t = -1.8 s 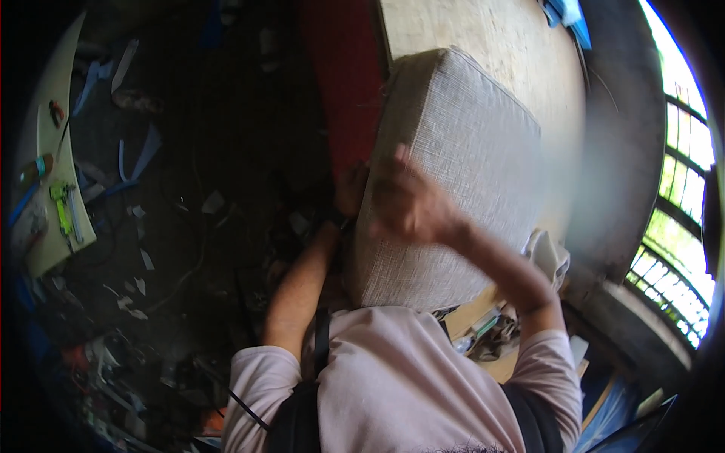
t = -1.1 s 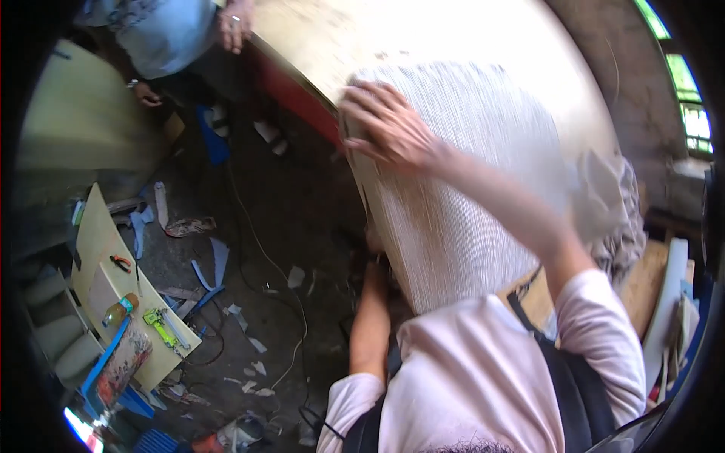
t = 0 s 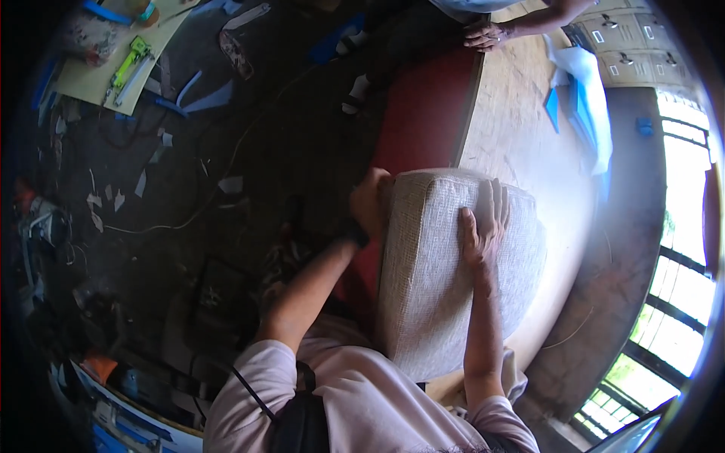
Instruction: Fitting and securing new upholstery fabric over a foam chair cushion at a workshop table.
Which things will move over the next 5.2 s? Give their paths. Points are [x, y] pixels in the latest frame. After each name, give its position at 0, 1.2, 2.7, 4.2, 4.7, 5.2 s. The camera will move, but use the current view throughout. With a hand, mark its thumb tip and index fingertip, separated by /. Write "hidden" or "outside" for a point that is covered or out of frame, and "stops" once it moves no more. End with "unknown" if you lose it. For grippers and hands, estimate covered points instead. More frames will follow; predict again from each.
grey fabric-covered seat cushion: [455, 266] [456, 256] [491, 255] [460, 259] stops
left hand: [381, 189]/[383, 170] [391, 160]/[395, 169] [448, 186]/[439, 166] [404, 162]/[410, 172] [410, 159]/[416, 169] [371, 253]/[386, 257]
right hand: [462, 209]/[488, 181] [460, 214]/[483, 186] [468, 210]/[484, 177] [527, 192]/[526, 188] [525, 192]/[526, 189] [529, 188]/[532, 182]

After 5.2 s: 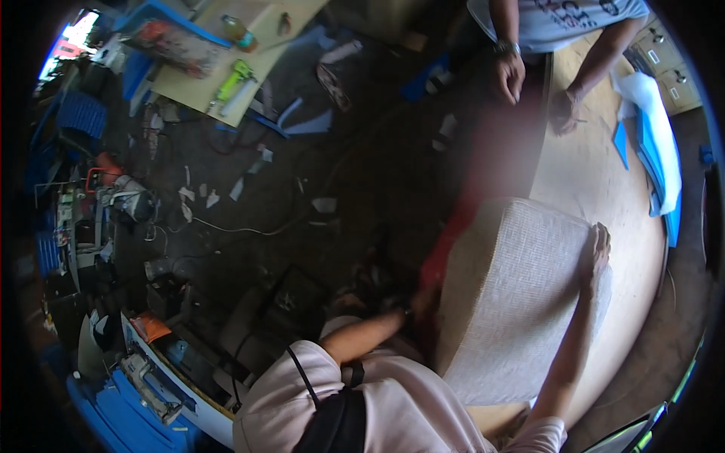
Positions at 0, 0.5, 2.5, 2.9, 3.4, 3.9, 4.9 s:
grey fabric-covered seat cushion: [523, 297] [530, 286] [524, 314] [527, 316] [527, 306] [529, 301] [520, 295]
left hand: [445, 281]/[458, 288] [442, 318]/[446, 327] [473, 297]/[483, 276] [476, 336]/[496, 310] [425, 293]/[424, 262] [428, 289]/[438, 299] [431, 301]/[436, 295]
right hand: [596, 230]/[601, 224] [523, 333]/[546, 323] [493, 352]/[518, 345] unknown

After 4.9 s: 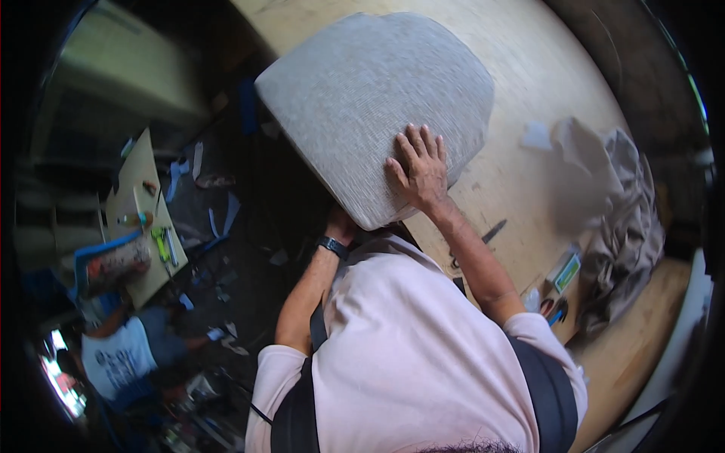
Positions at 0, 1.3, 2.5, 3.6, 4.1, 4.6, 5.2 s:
grey fabric-covered seat cushion: [374, 111] [377, 102] [358, 102] [378, 124] [397, 113] [388, 113] [394, 103]
left hand: [352, 194]/[361, 189] [339, 198]/[344, 194] [308, 203]/[319, 196] [249, 110]/[266, 113] [351, 208]/[361, 187] [355, 192]/[356, 176] [362, 189]/[358, 175]
right hand: [394, 160]/[405, 134] [485, 128]/[499, 119] [443, 78]/[460, 79] [428, 206]/[442, 211] [464, 254]/[476, 255] [470, 252]/[480, 251] [478, 250]/[494, 243]

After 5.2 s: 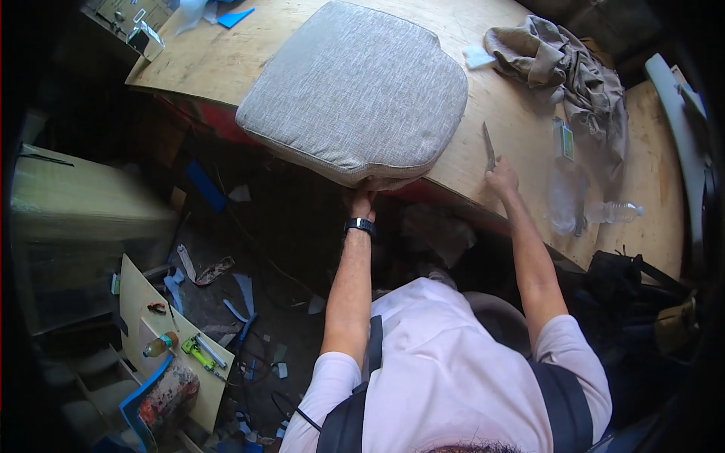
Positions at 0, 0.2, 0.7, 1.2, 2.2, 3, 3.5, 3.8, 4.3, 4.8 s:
grey fabric-covered seat cushion: [356, 91] [354, 92] [360, 102] [358, 104] [360, 105] [359, 102] [359, 106] [359, 105] [352, 97] [353, 80]
black-handled scissors: [491, 155] [487, 180] [390, 237] [372, 212] [375, 212] [374, 209] [373, 209] [375, 204] [419, 249] [532, 184]
left hand: [371, 177]/[358, 171] [368, 179]/[358, 171] [363, 187]/[357, 181] [358, 196]/[357, 195] [359, 187]/[352, 179] [357, 184]/[356, 180] [358, 194]/[356, 192] [359, 191]/[358, 190] [350, 187]/[349, 185] [370, 201]/[356, 192]
right hand: [491, 171]/[498, 158] [483, 196]/[482, 188] [371, 255]/[382, 235] [356, 238]/[366, 220] [362, 235]/[370, 223] [366, 234]/[375, 224] [366, 232]/[370, 219] [365, 226]/[372, 213] [404, 270]/[418, 254] [521, 206]/[532, 203]

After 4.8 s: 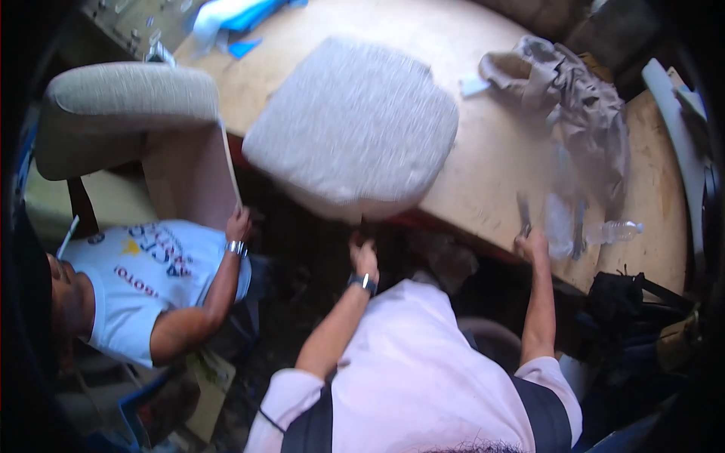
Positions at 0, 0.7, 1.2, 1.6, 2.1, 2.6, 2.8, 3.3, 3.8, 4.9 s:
grey fabric-covered seat cushion: [353, 125] [356, 142] [400, 189] [368, 182] [391, 178] [398, 192] [389, 196] [377, 168] [386, 169] [382, 165]
black-handled scissors: [524, 221] [528, 235] [528, 235] [528, 235] [528, 235] [528, 235] [528, 235] [522, 214] [522, 244] [419, 287]
left hand: [371, 240]/[358, 231] [371, 225]/[378, 224] [332, 246]/[341, 241] [307, 274]/[325, 257] [321, 253]/[351, 238] [357, 280]/[371, 267] [378, 296]/[384, 285] [393, 263]/[389, 250] [395, 252]/[391, 241] [402, 245]/[396, 245]
right hand: [517, 239]/[528, 236] [436, 131]/[440, 128] [468, 248]/[473, 254] [468, 190]/[472, 184] [461, 216]/[466, 195] [444, 295]/[450, 261] [459, 285]/[461, 266] [520, 232]/[528, 222] [515, 257]/[520, 246] [400, 297]/[410, 278]

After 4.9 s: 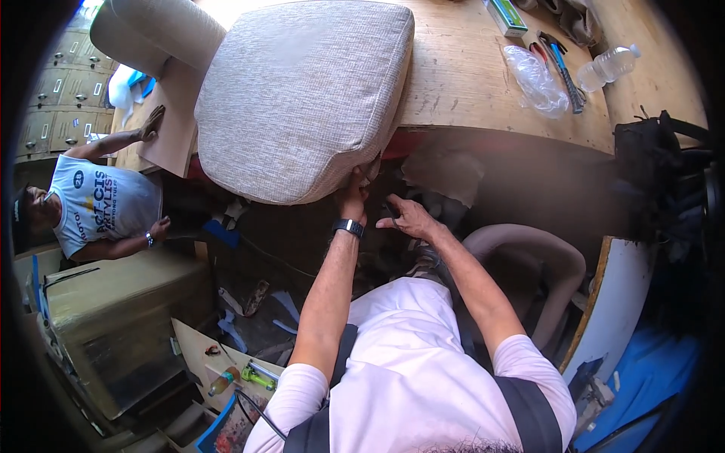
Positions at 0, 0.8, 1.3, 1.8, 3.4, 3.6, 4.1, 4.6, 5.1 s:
grey fabric-covered seat cushion: [306, 100] [305, 99] [305, 98] [306, 99] [309, 94] [299, 96] [307, 91] [311, 95] [362, 73]
black-handled scissors: [387, 204] [388, 207] [386, 200] [385, 198] [456, 229] [491, 184] [508, 83] stops
left hand: [357, 167]/[356, 171] [357, 181]/[356, 178] [356, 182]/[357, 180] [357, 183]/[360, 180] [356, 162]/[362, 160] [364, 171]/[363, 164] [374, 170]/[375, 159] [366, 188]/[368, 177] [323, 167]/[336, 159]
right hand: [378, 226]/[388, 201] [381, 228]/[390, 205] [382, 225]/[390, 201] [381, 221]/[389, 197] [443, 238]/[461, 227] [477, 199]/[502, 194] [494, 64]/[503, 48] [380, 27]/[399, 35] [487, 92]/[507, 109]

